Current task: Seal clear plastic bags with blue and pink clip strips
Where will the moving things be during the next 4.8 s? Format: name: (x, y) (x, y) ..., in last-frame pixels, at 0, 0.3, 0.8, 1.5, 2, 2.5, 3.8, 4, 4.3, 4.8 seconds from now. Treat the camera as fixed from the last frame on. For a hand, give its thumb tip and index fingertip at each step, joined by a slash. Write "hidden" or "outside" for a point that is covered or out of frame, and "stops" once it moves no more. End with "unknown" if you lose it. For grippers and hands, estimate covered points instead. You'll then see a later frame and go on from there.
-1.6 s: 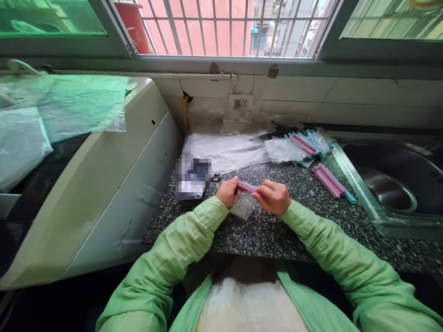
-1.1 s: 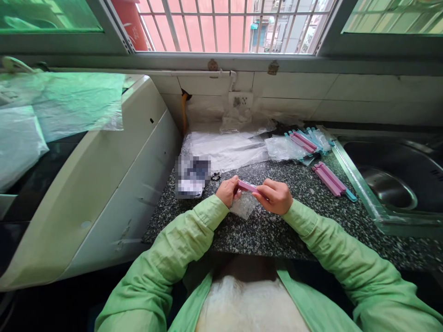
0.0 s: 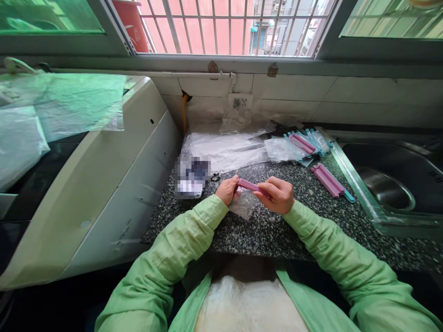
pink sealing clip: (250, 185) (250, 185) (253, 185) (257, 185) (261, 184) stops
small clear plastic bag: (242, 205) (242, 204) (241, 201) (241, 199) (240, 198) (240, 198) (239, 196) (238, 196) (239, 196) (240, 192)
left hand: (240, 173)/(242, 186) (239, 172)/(240, 186) (236, 171)/(238, 183) (232, 168)/(235, 180) (231, 167)/(233, 179) (230, 168)/(233, 178) (229, 165)/(233, 180) (230, 166)/(232, 180) (231, 167)/(234, 180) (242, 179)/(239, 179)
right hand: (255, 192)/(257, 188) (257, 191)/(258, 188) (261, 190)/(261, 187) (267, 187)/(268, 184) (271, 185)/(273, 185) (274, 185)/(275, 185) (274, 186)/(274, 184) (270, 188)/(271, 185) (261, 190)/(262, 185) (263, 186)/(264, 185)

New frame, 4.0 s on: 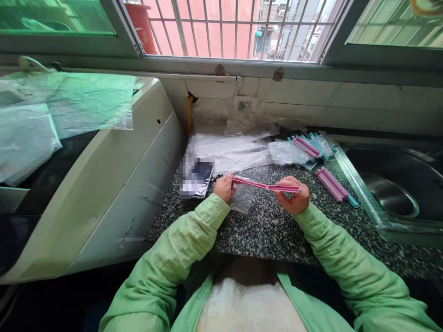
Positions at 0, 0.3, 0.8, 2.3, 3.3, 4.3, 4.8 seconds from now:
pink sealing clip: (267, 187) (267, 188) (267, 186) (264, 185) (256, 182) (250, 179) (249, 179)
left hand: (235, 167)/(237, 181) (235, 168)/(238, 182) (247, 181)/(243, 180) stops
right hand: (275, 190)/(276, 187) (265, 192)/(267, 187) (267, 189)/(268, 187) (265, 189)/(265, 187) (268, 188)/(265, 181) (264, 187)/(258, 181) (262, 187)/(256, 182)

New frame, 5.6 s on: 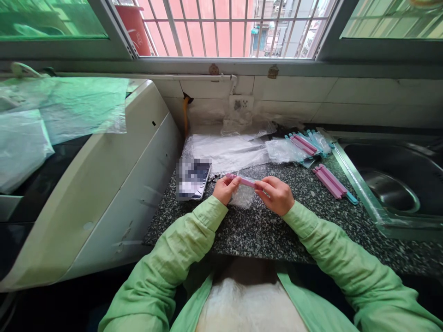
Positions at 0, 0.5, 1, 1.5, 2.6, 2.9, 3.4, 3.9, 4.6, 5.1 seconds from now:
pink sealing clip: (244, 182) (248, 186) (249, 186) (259, 177) (258, 182) (254, 188) (244, 170) (244, 171) (262, 179) (306, 131)
small clear plastic bag: (243, 195) (244, 202) (245, 201) (257, 188) (258, 194) (253, 202) (248, 184) (247, 185) (263, 186) (300, 146)
left hand: (243, 177)/(239, 182) (249, 183)/(244, 186) (247, 180)/(241, 188) (251, 185)/(248, 189) (254, 191)/(248, 190) (255, 188)/(245, 192) (235, 173)/(232, 175) (235, 173)/(233, 175) (257, 186)/(254, 183) (283, 145)/(282, 149)
right hand: (257, 190)/(254, 182) (255, 191)/(256, 193) (255, 190)/(257, 192) (264, 180)/(265, 183) (265, 184)/(266, 187) (258, 189)/(260, 190) (258, 189)/(259, 192) (258, 191)/(259, 192) (270, 183)/(271, 182) (308, 139)/(308, 142)

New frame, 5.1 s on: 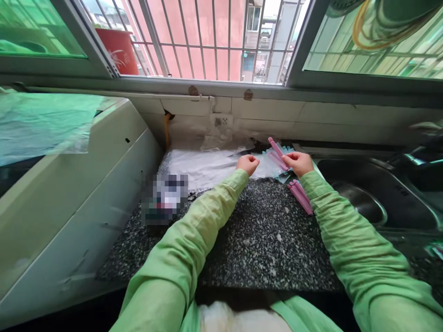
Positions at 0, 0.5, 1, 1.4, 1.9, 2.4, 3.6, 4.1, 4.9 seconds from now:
pink sealing clip: (277, 149) (279, 157) stops
small clear plastic bag: hidden hidden hidden (215, 149) (214, 145) (236, 172) (228, 204) (227, 201) (236, 203)
left hand: (258, 162)/(258, 166) (267, 163)/(266, 164) (226, 147)/(226, 148) (203, 147)/(199, 147) (206, 145)/(204, 146) (228, 170)/(223, 172) (217, 196)/(216, 201) (213, 194)/(215, 199) (222, 205)/(223, 206)
right hand: (280, 157)/(281, 159) (280, 158)/(284, 163) (262, 148)/(263, 149) (222, 146)/(224, 150) (219, 146)/(220, 148) (245, 170)/(246, 173) (242, 202)/(244, 207) (245, 206)/(241, 204) (250, 197)/(250, 200)

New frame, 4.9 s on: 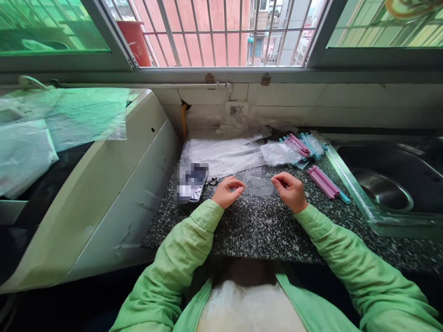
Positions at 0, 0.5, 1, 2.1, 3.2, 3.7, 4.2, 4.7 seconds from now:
small clear plastic bag: (258, 185) (252, 186) (252, 185) (251, 186) (249, 205) stops
left hand: (245, 187)/(246, 188) (243, 180)/(239, 183) (240, 179)/(238, 182) (243, 182)/(240, 180) (252, 190)/(247, 193) (251, 190)/(246, 195) (256, 192)/(249, 194) (255, 193)/(249, 194)
right hand: (272, 180)/(272, 183) (268, 187)/(265, 189) (269, 184)/(269, 189) (261, 186)/(264, 191) (256, 192)/(257, 195) stops

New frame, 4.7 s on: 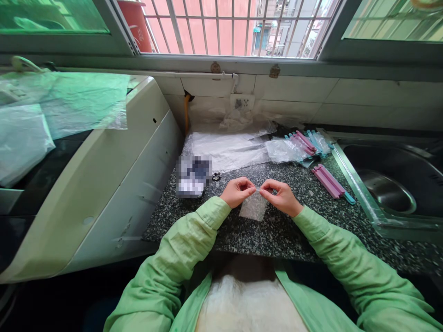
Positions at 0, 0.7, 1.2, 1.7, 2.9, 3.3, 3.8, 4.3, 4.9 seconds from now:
small clear plastic bag: (253, 205) (253, 205) (250, 201) (249, 202) (249, 201) (251, 202) (253, 195) (253, 192) (247, 192)
pink sealing clip: (332, 180) (332, 180) (332, 180) (332, 180) (332, 180) (332, 180) (332, 180) (329, 177) (320, 169)
left hand: (260, 190)/(253, 191) (260, 191)/(254, 192) (256, 187)/(250, 187) (257, 187)/(252, 189) (257, 187)/(251, 188) (258, 188)/(252, 189) (258, 188)/(251, 190) (254, 185)/(250, 187) (251, 181)/(250, 186)
right hand: (259, 190)/(262, 194) (259, 190)/(262, 195) (263, 187)/(264, 190) (261, 188)/(263, 192) (263, 187)/(265, 191) (261, 189)/(264, 194) (268, 183)/(268, 185) (330, 177)/(334, 178) (322, 175)/(323, 177)

